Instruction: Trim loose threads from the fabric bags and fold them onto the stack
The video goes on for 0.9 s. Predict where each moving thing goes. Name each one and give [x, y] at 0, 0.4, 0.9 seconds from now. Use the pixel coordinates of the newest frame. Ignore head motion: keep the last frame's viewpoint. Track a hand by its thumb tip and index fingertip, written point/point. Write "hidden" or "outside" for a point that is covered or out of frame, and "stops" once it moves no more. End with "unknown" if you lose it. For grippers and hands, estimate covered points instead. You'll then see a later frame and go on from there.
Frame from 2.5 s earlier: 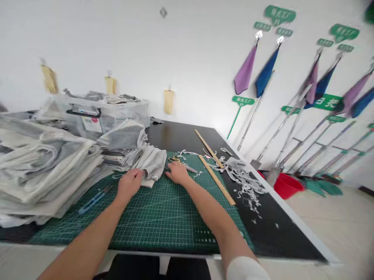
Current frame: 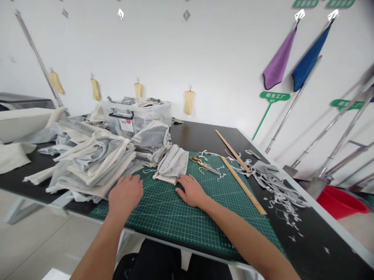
blue thread snips: [133, 189] [137, 187] [142, 184]
left hand: [143, 181]/[140, 180] [136, 189]/[130, 193] [142, 188]/[141, 188]

